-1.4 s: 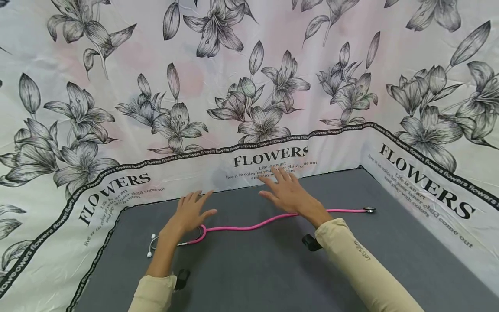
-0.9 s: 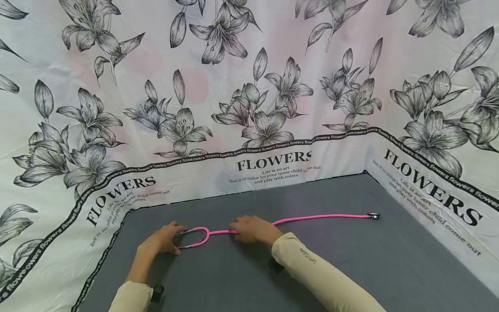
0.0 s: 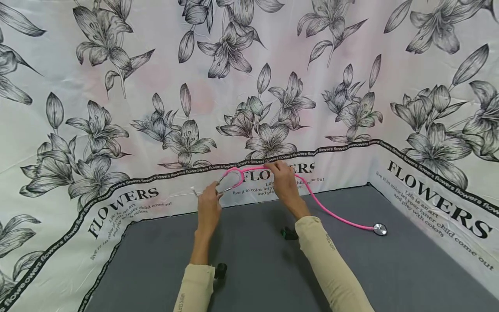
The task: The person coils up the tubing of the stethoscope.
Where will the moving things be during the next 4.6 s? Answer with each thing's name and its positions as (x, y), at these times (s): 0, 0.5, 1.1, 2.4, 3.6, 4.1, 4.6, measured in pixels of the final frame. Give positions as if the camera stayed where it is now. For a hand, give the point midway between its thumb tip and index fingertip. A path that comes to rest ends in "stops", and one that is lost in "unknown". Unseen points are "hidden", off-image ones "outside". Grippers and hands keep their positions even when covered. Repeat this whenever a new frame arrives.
pink stethoscope: (267, 167) (275, 172) (271, 183) (257, 202) (255, 202) stops
left hand: (224, 189) (236, 186) (231, 190) (259, 200) (259, 200) stops
right hand: (274, 170) (288, 176) (286, 187) (254, 202) (259, 197) (257, 199) (256, 201)

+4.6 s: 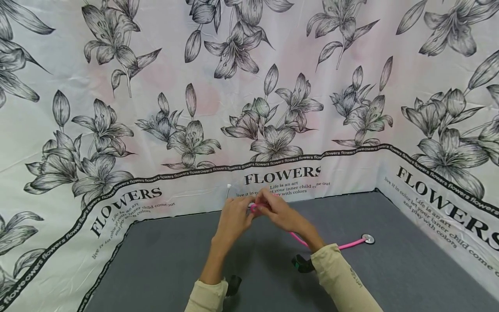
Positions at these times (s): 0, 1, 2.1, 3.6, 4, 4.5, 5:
pink stethoscope: (256, 206) (273, 206) (259, 191) (262, 195) (262, 197) (259, 197) (266, 198)
left hand: (260, 206) (266, 212) (254, 192) (261, 197) (262, 195) (261, 193) (266, 196)
right hand: (260, 204) (280, 193) (256, 209) (268, 192) (269, 194) (265, 201) (272, 189)

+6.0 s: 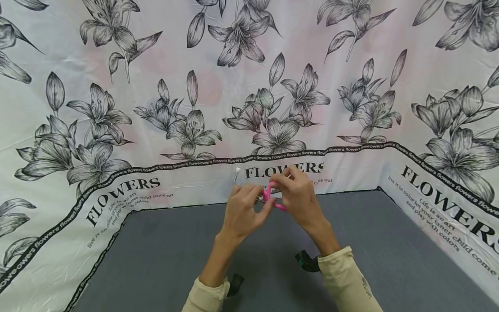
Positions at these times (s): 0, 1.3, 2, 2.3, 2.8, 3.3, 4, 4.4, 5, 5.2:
pink stethoscope: (268, 195) (274, 198) (255, 182) (245, 180) (257, 187) (258, 188) (266, 196) (270, 202) (269, 197) (266, 193)
left hand: (273, 198) (271, 196) (252, 182) (245, 181) (258, 188) (260, 190) (268, 206) (268, 211) (266, 206) (264, 201)
right hand: (273, 184) (275, 187) (254, 200) (253, 219) (266, 190) (268, 185) (273, 186) (278, 188) (273, 191) (270, 192)

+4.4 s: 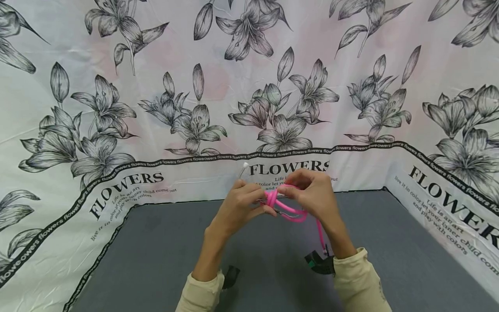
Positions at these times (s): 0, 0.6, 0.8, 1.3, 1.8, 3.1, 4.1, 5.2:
pink stethoscope: (277, 200) (276, 196) (273, 191) (257, 175) (254, 176) (270, 199) (263, 185) (250, 175)
left hand: (274, 210) (273, 204) (270, 199) (257, 183) (255, 185) (269, 210) (262, 194) (251, 186)
right hand: (285, 187) (279, 190) (276, 191) (260, 204) (263, 212) (281, 186) (272, 190) (266, 206)

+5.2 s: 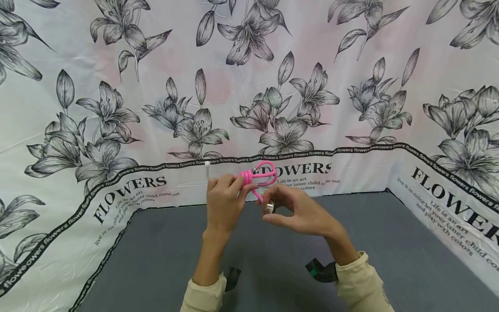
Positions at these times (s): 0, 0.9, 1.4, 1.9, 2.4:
pink stethoscope: (253, 177) (264, 191) (264, 188) (269, 186) hidden
left hand: (254, 188) (263, 198) (263, 196) (269, 196) unknown
right hand: (269, 208) (286, 178) (286, 188) (292, 183) unknown

